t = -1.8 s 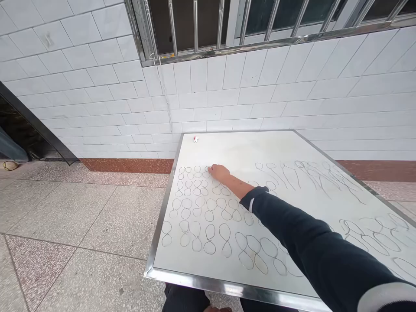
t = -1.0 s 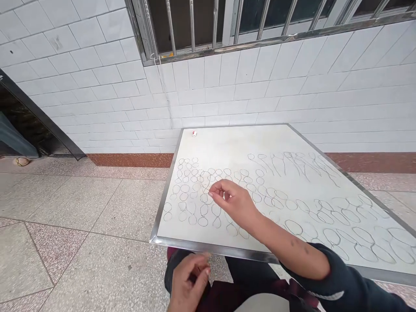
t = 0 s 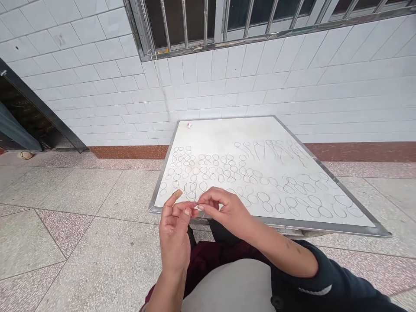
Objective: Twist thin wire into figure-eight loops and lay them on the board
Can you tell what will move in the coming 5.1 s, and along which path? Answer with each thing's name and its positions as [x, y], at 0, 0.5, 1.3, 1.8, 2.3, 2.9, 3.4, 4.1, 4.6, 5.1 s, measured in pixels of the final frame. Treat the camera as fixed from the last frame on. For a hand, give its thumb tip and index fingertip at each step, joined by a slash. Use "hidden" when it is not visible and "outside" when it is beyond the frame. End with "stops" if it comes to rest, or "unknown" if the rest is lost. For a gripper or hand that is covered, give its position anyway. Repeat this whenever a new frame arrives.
thin looped wire: [196, 206] [199, 207] [197, 208] [194, 209] [193, 213] [189, 216] [191, 220] [185, 222] [186, 221] [187, 226]
left hand: [187, 208]/[180, 192] [193, 210]/[181, 194] [191, 210]/[182, 195] [192, 212]/[179, 196] [183, 210]/[172, 197] [183, 212]/[173, 199] [186, 214]/[173, 200] [181, 214]/[168, 201] [182, 213]/[171, 199] [185, 218]/[173, 199]
right hand: [201, 205]/[200, 209] [203, 206]/[202, 211] [201, 207]/[201, 211] [202, 210]/[196, 214] [205, 207]/[202, 204] [196, 223]/[190, 220] [199, 225]/[192, 226] [194, 234]/[187, 236] [195, 238]/[186, 242] [201, 239]/[191, 241]

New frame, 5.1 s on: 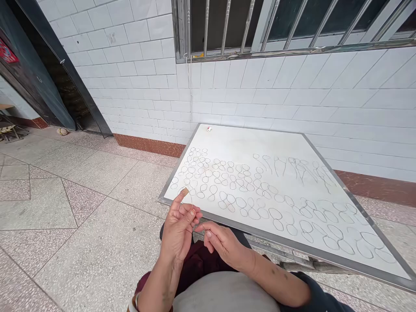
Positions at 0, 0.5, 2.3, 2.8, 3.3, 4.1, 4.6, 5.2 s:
thin looped wire: [196, 217] [193, 212] [186, 205] [184, 209] [210, 204] [237, 202] [243, 207] [245, 216]
left hand: [195, 208]/[186, 191] [190, 205]/[178, 192] [184, 202]/[175, 192] [183, 206]/[174, 194] [207, 200]/[196, 186] [237, 198]/[228, 184] [242, 204]/[234, 190] [246, 209]/[237, 197]
right hand: [207, 232]/[196, 233] [203, 225]/[191, 224] unknown

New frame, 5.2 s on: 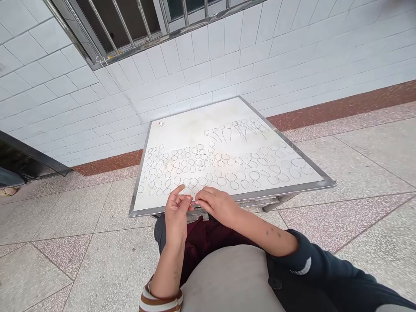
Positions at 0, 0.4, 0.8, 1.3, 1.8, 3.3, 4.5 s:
thin looped wire: [194, 200] [200, 197] [204, 200] [203, 200] [211, 201] [204, 205] [199, 204]
left hand: [190, 195]/[184, 186] [196, 194]/[191, 186] [200, 196]/[196, 188] [201, 200]/[204, 181] [211, 199]/[201, 179] [205, 206]/[191, 188] [200, 209]/[191, 193]
right hand: [198, 201]/[197, 203] [205, 197]/[203, 200] [209, 200]/[207, 204] [204, 198]/[205, 197] [210, 190]/[213, 191] [201, 200]/[204, 202] [199, 200]/[203, 204]

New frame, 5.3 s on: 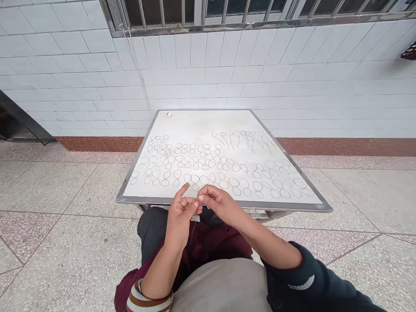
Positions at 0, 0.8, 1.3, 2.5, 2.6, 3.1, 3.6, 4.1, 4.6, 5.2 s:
thin looped wire: [198, 205] [197, 206] [193, 205] [185, 204] [184, 204] [181, 207] [181, 208] [181, 206] [186, 201] [232, 153]
left hand: [197, 200]/[188, 184] [194, 202]/[185, 185] [190, 201]/[185, 188] [183, 199]/[174, 187] [182, 200]/[174, 188] [182, 202]/[176, 192] [183, 206]/[176, 193] [185, 205]/[174, 192] [185, 193]/[173, 181] [177, 207]/[174, 203]
right hand: [198, 196]/[201, 201] [198, 197]/[196, 199] [195, 200]/[196, 201] [190, 204]/[187, 208] [189, 204]/[186, 209] [190, 209]/[184, 214] [194, 211]/[186, 214] [196, 213]/[189, 213] [200, 207]/[198, 206] [242, 155]/[238, 156]

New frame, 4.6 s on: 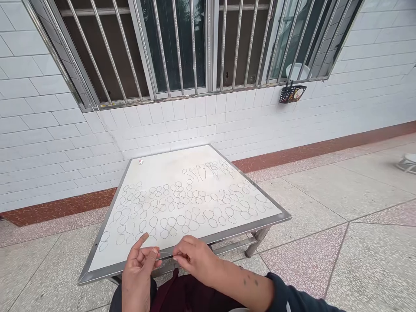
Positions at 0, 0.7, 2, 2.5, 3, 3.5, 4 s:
thin looped wire: [167, 255] [203, 187] [194, 174] stops
left hand: [157, 247]/[146, 235] [154, 267]/[152, 262] unknown
right hand: [176, 258]/[174, 258] [208, 189]/[205, 191] [195, 176]/[195, 175] [172, 290]/[169, 290] unknown

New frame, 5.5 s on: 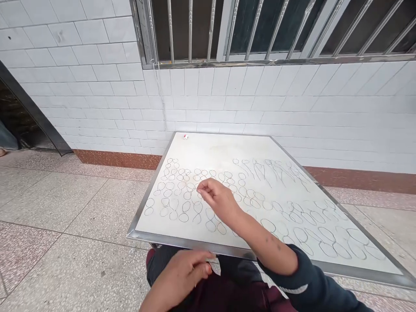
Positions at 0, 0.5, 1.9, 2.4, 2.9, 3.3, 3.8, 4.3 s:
thin looped wire: [196, 189] [212, 246] [211, 270] [213, 269] [218, 272] [210, 272] [216, 278] [219, 274]
right hand: [201, 190]/[199, 191] [217, 242]/[214, 245] [222, 265]/[210, 265] [222, 257]/[219, 263] [222, 258]/[220, 263] [214, 272]/[214, 270] [218, 270]/[209, 252] [220, 253]/[217, 252]

